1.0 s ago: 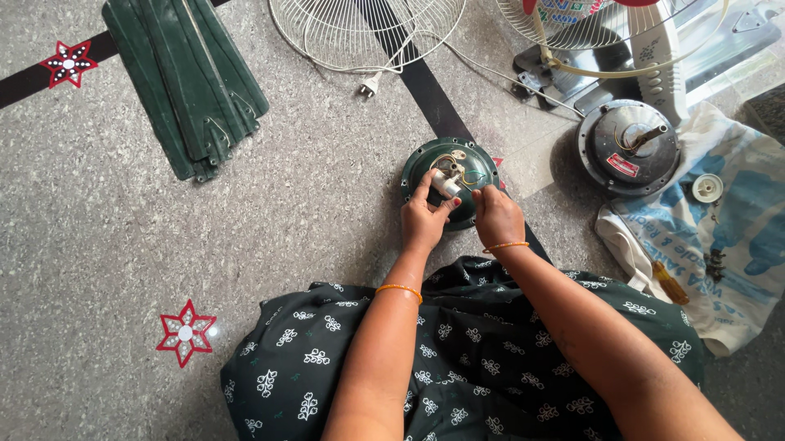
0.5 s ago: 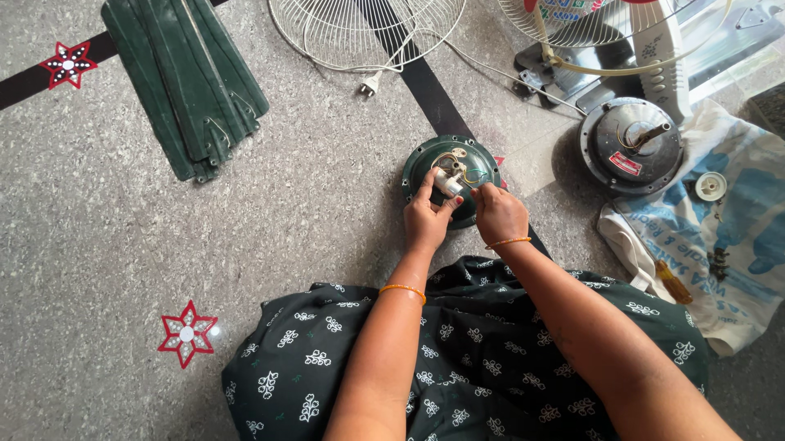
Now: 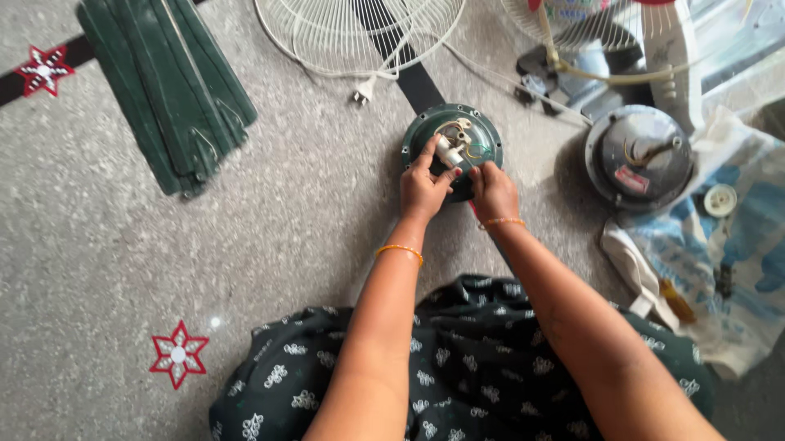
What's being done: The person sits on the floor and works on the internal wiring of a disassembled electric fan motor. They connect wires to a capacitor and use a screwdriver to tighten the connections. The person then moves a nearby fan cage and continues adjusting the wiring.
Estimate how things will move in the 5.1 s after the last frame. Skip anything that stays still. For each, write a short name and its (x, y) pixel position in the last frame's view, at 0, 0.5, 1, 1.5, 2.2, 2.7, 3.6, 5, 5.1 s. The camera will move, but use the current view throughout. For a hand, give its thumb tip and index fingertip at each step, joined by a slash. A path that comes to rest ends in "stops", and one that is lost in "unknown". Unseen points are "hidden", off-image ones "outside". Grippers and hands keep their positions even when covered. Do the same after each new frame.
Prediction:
green fan motor with capacitor: (451, 151) (461, 179) stops
white fan grille with blue center: (361, 17) (361, 17) (361, 17) (361, 17) (361, 17) (361, 17) outside outside outside
table fan with red blades: (613, 25) (613, 25) (613, 25) (613, 25) (613, 25) (613, 25) outside outside outside
thin metal screwdriver: (512, 190) (551, 182) (607, 181) (572, 206) hidden hidden hidden hidden hidden
left hand: (460, 179)/(440, 145) (454, 210)/(422, 168) (505, 201)/(465, 155) (526, 70)/(491, 59) (384, 76)/(355, 86) (321, 31)/(272, 72) (319, 10)/(314, 34) (525, 92)/(512, 41) (491, 97)/(477, 51)
right hand: (474, 177)/(480, 185) (556, 186)/(540, 191) (605, 189)/(594, 180) (571, 215)/(564, 212) (591, 177)/(618, 185) (631, 111)/(686, 103) (652, 32)/outside outside (680, 3)/outside

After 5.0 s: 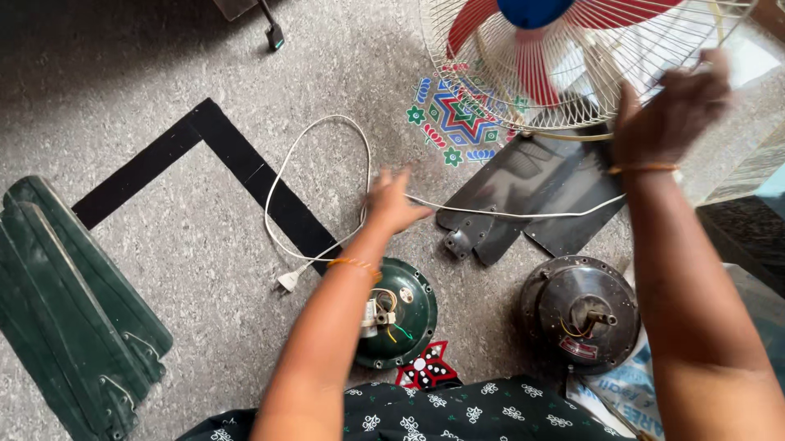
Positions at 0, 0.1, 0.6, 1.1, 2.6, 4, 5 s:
green fan motor with capacitor: (389, 312) (389, 312) (389, 312) (389, 312) (389, 312) (417, 328) (354, 281)
dark gray fan motor with red label: (579, 314) (579, 314) (579, 314) (579, 314) (571, 213) (590, 204) (590, 204)
table fan with red blades: (589, 55) (589, 55) (565, 78) (634, 81) stops
white power cord with plug: (368, 196) (368, 196) (363, 202) (382, 192) (484, 166) stops
thin metal screwdriver: hidden hidden hidden hidden hidden (478, 355) (605, 228)
stack of dark gray fan blades: (534, 196) (534, 196) (534, 196) (534, 196) (572, 155) (586, 141) (586, 141)
left hand: (431, 215)/(409, 164) (399, 226)/(375, 180) (372, 234)/(376, 204) (381, 203)/(381, 205) (438, 283)/(419, 221) (392, 362)/(363, 325) (344, 302)/(347, 302)
right hand: (626, 96)/(659, 89) (560, 118)/(571, 104) (508, 111)/(508, 106) (559, 194)/(551, 189) (545, 262)/(538, 224) (450, 362)/(451, 342) (593, 241)/(612, 247)

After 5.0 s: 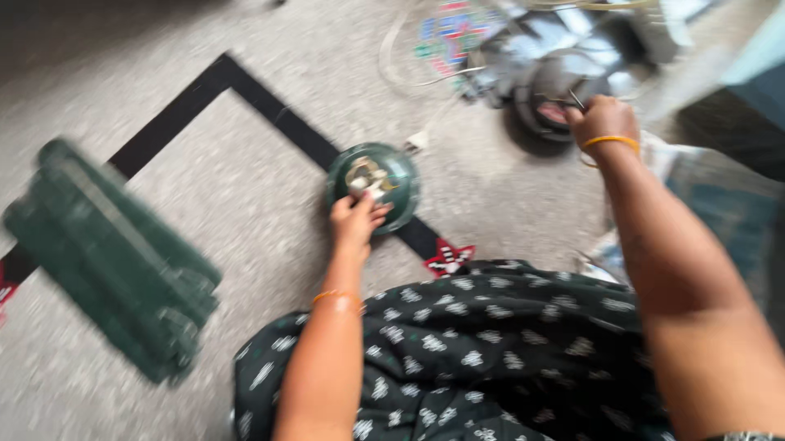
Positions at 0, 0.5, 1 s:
white and blue cloth bag: (705, 227) (673, 203) (657, 145)
right hand: (568, 113)/(585, 118) (622, 163)/(630, 164) (597, 118)/(595, 100)

